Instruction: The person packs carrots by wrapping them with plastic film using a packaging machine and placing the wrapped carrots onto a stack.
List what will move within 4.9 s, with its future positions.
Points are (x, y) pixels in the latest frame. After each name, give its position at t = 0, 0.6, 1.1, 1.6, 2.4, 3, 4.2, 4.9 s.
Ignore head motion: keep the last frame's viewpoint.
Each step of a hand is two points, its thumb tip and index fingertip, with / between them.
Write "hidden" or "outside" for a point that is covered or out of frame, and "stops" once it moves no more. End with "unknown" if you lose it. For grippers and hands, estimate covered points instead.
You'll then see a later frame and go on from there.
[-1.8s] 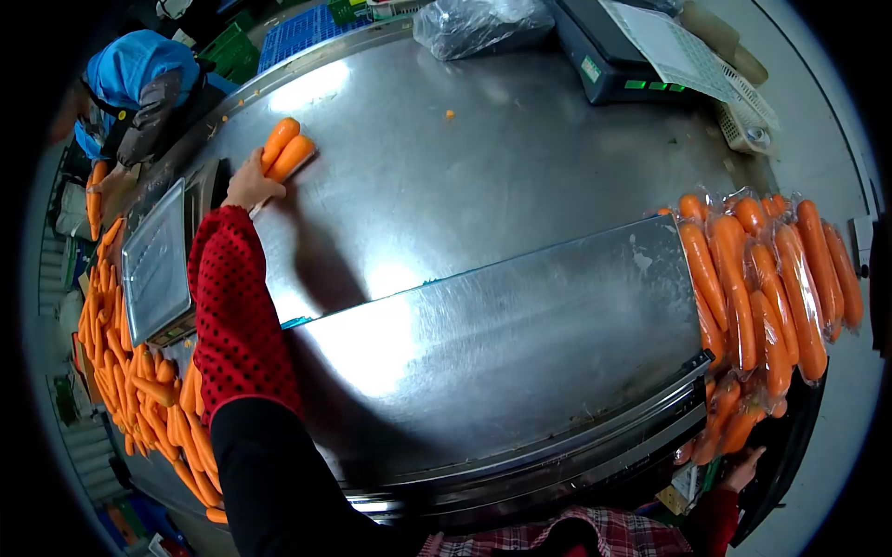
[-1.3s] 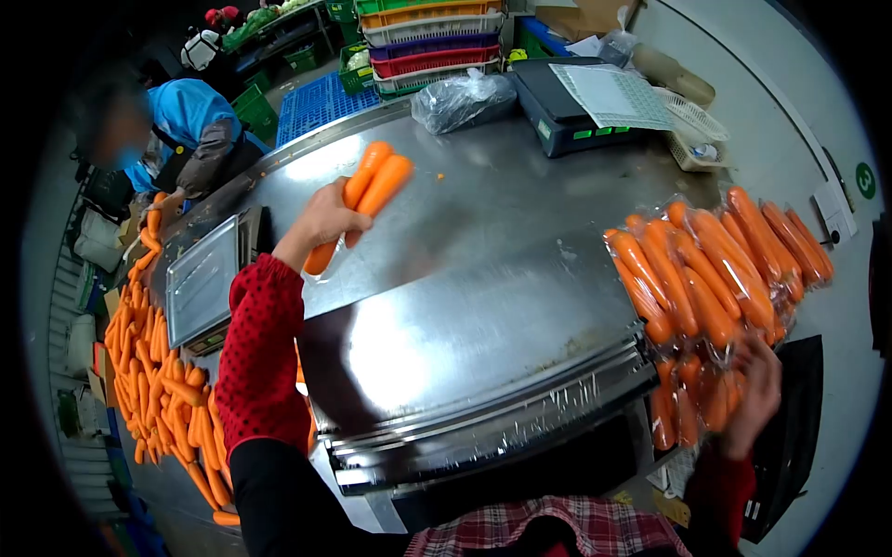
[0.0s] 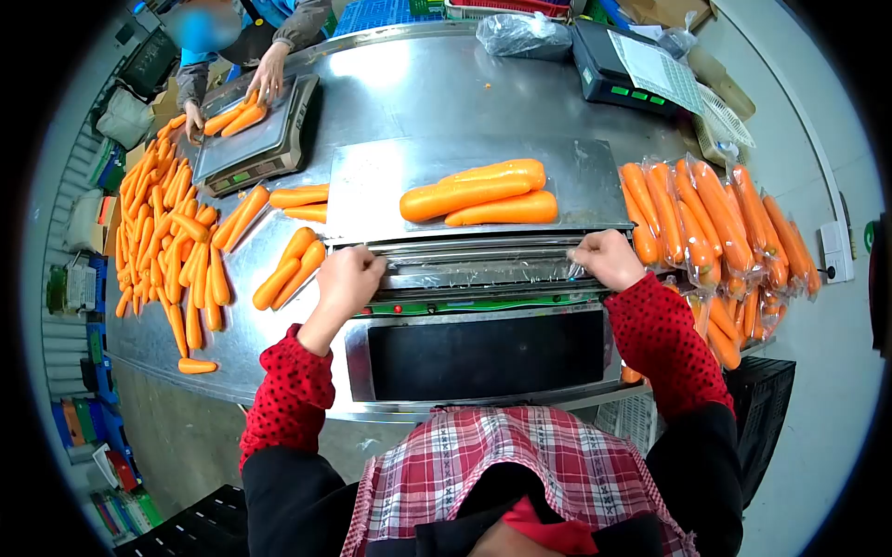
tray of three carrots: (481, 195) (481, 195) (489, 269) (483, 333) (503, 420) (746, 238) (745, 211) (745, 211)
tray of three carrots: (236, 118) (236, 118) (236, 118) (236, 118) (236, 118) (236, 118) (377, 125) (387, 111)
clear plastic wrapping film: (478, 267) (477, 182) (488, 269) (484, 330) (500, 274) stops
left hand: (383, 264)/(368, 282) (409, 168)/(406, 167) (392, 252)/(385, 266) (374, 345)/(372, 342) (454, 407)/(461, 416) (469, 235)/(464, 229) (356, 115)/(356, 119) (385, 134)/(371, 102)
right hand: (575, 254)/(585, 263) (547, 158)/(544, 159) (579, 224)/(555, 222) (580, 332)/(574, 334) (544, 411)/(531, 406) (777, 291)/(766, 273) (752, 298)/(757, 285) (715, 288)/(719, 279)

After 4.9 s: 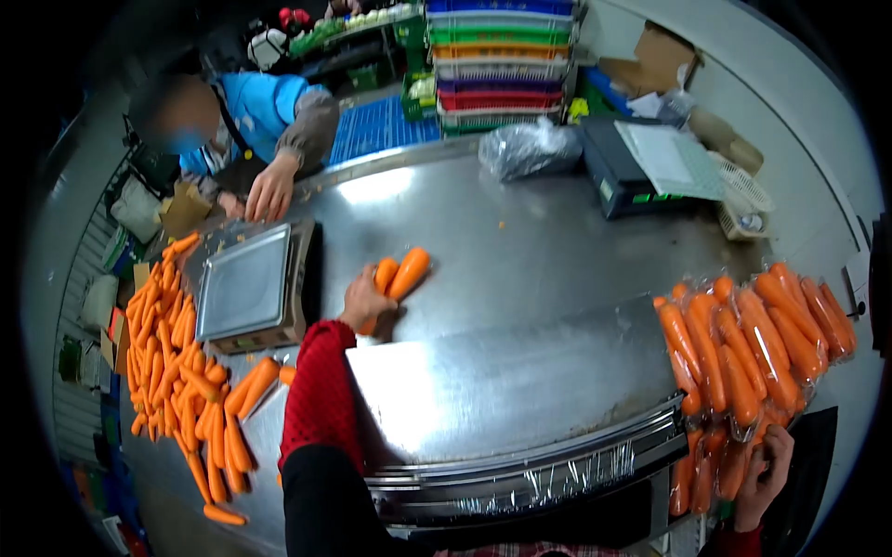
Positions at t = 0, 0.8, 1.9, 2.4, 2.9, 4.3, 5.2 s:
tray of three carrots: (394, 283) (553, 457) (530, 447) (528, 436) (525, 434) (535, 455) (512, 413)
clear plastic wrapping film: (537, 480) (537, 480) (537, 480) (537, 480) (537, 480) (539, 439) (508, 406)
left hand: (396, 305)/(375, 265) (508, 449)/(524, 377) (487, 449)/(470, 420) (504, 438)/(493, 395) (501, 451)/(501, 404) (355, 435)/(380, 449) (436, 388)/(421, 387)
right hand: (764, 452)/(768, 441) (567, 392)/(567, 363) (574, 387)/(572, 370) (565, 395)/(571, 367) (558, 398)/(566, 358) (708, 361)/(697, 379) (587, 380)/(577, 371)

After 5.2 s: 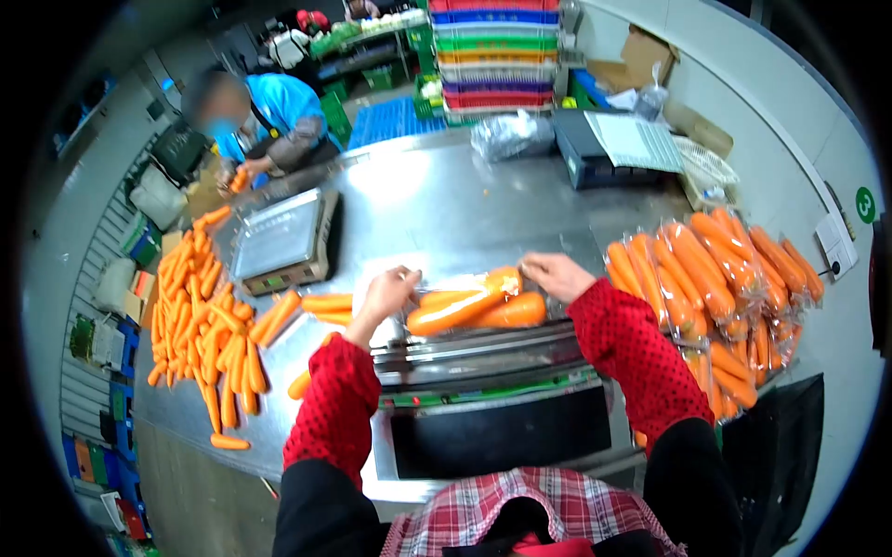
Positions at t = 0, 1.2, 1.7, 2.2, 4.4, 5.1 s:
tray of three carrots: (475, 304) (489, 420) (504, 481) (505, 486) hidden hidden
tray of two carrots: hidden (302, 277) (302, 277) (302, 277) (302, 277) (363, 242)
clear plastic wrapping film: (471, 295) (484, 418) (491, 367) stops
left hand: (419, 277)/(410, 283) (395, 434)/(397, 435) (456, 472)/(453, 486) (532, 474)/(535, 476) unknown
right hand: (524, 269)/(520, 268) (576, 407)/(573, 404) (570, 472)/(566, 475) (588, 471)/(568, 466) (594, 408)/(607, 272) (593, 314)/(593, 295)

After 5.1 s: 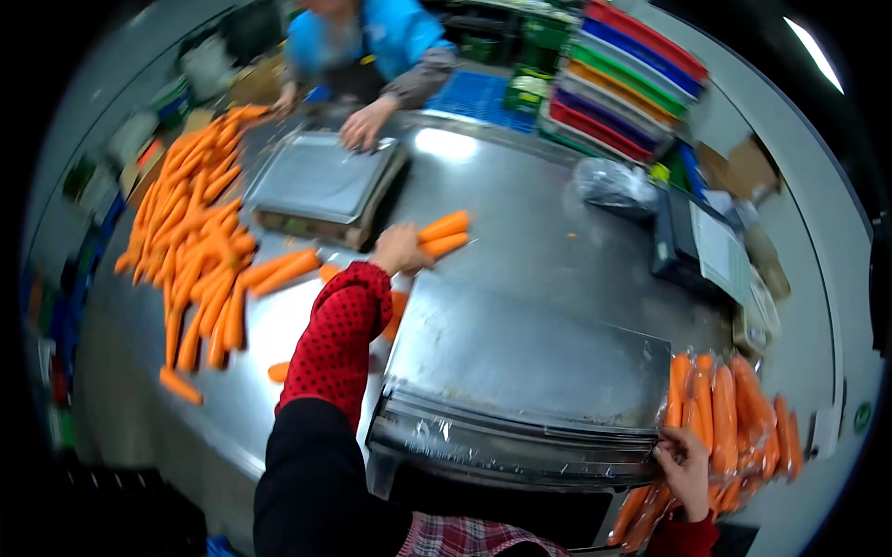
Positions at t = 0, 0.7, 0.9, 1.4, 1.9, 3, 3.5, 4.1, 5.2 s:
tray of two carrots: (432, 238) (479, 230) (563, 345) (558, 384) (546, 380) (561, 391) (561, 394) (561, 394) (549, 388)
clear plastic wrapping film: (509, 448) (509, 448) (509, 448) (509, 448) (509, 448) (509, 448) (509, 448) (528, 463) (528, 354)
left hand: (427, 267)/(411, 237) (454, 270)/(456, 211) (520, 371)/(547, 309) (501, 398)/(520, 366) (505, 377)/(500, 352) (523, 398)/(513, 368) (460, 397)/(449, 376) (439, 457)/(424, 472) (492, 327)/(480, 317)
right hand: (658, 451)/(666, 433) (650, 447)/(659, 432) (635, 409)/(646, 389) (594, 416)/(601, 407) (575, 384)/(578, 371) (601, 398)/(602, 377) (647, 405)/(655, 381) (638, 479)/(637, 494) (632, 391)/(615, 381)

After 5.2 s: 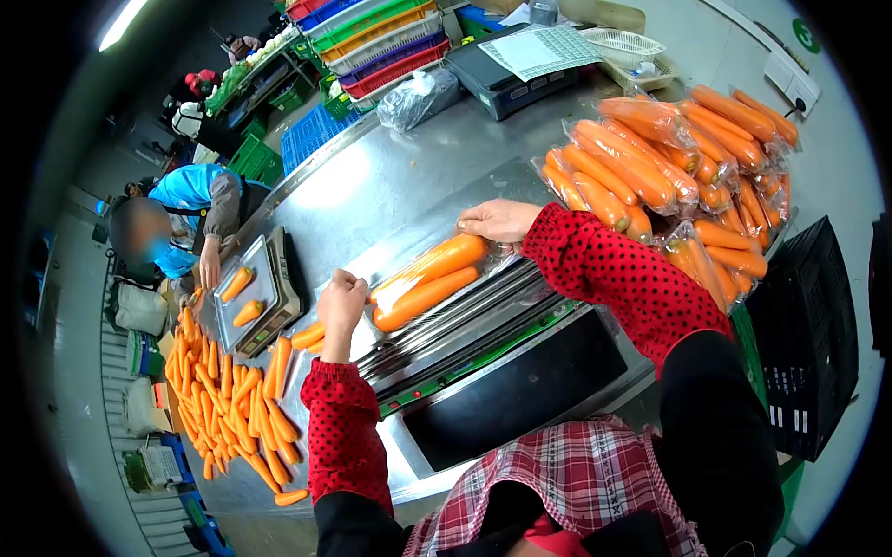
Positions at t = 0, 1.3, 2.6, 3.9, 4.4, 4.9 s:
tray of two carrots: (426, 281) (491, 380) (682, 173) (647, 119) stops
tray of three carrots: (309, 337) (309, 337) (309, 337) (288, 312) (435, 268) (424, 277)
clear plastic wrapping film: (418, 272) (491, 381) (462, 340) stops
left hand: (358, 282)/(353, 283) (400, 422)/(409, 431) (447, 387)/(443, 384) (303, 326)/(279, 313) (436, 306)/(415, 251) (405, 294)/(388, 275)
right hand: (464, 228)/(461, 232) (565, 332)/(564, 334) (717, 209)/(723, 185) (736, 203)/(731, 215) (421, 237)/(422, 217) (427, 245)/(436, 229)

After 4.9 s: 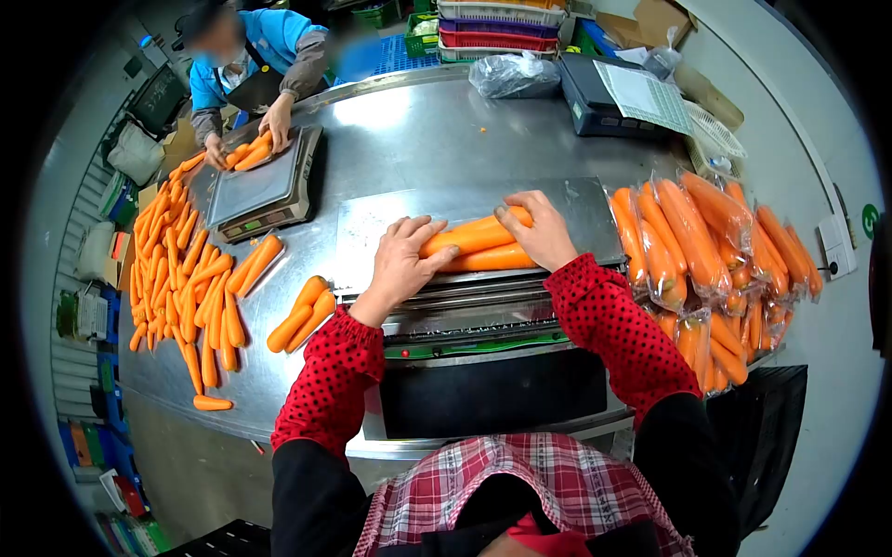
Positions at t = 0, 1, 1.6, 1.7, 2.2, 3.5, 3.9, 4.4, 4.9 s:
clear plastic wrapping film: (474, 320) (474, 320) (474, 320) (474, 320) (474, 320) (474, 320) (474, 320) (483, 325) (477, 230)
left hand: (452, 250)/(442, 223) (445, 249)/(434, 227) (445, 250)/(434, 226) (437, 240)/(429, 218) (424, 218)/(424, 215) (384, 277)/(368, 280) (378, 286)/(368, 285) (373, 336)/(371, 351) (410, 214)/(410, 219)
right hand: (500, 214)/(509, 203) (500, 220)/(509, 206) (499, 221)/(508, 205) (499, 221)/(508, 205) (502, 220)/(510, 205) (570, 259)/(580, 257) (574, 264)/(581, 264) (588, 306)/(594, 326) (541, 191)/(537, 194)

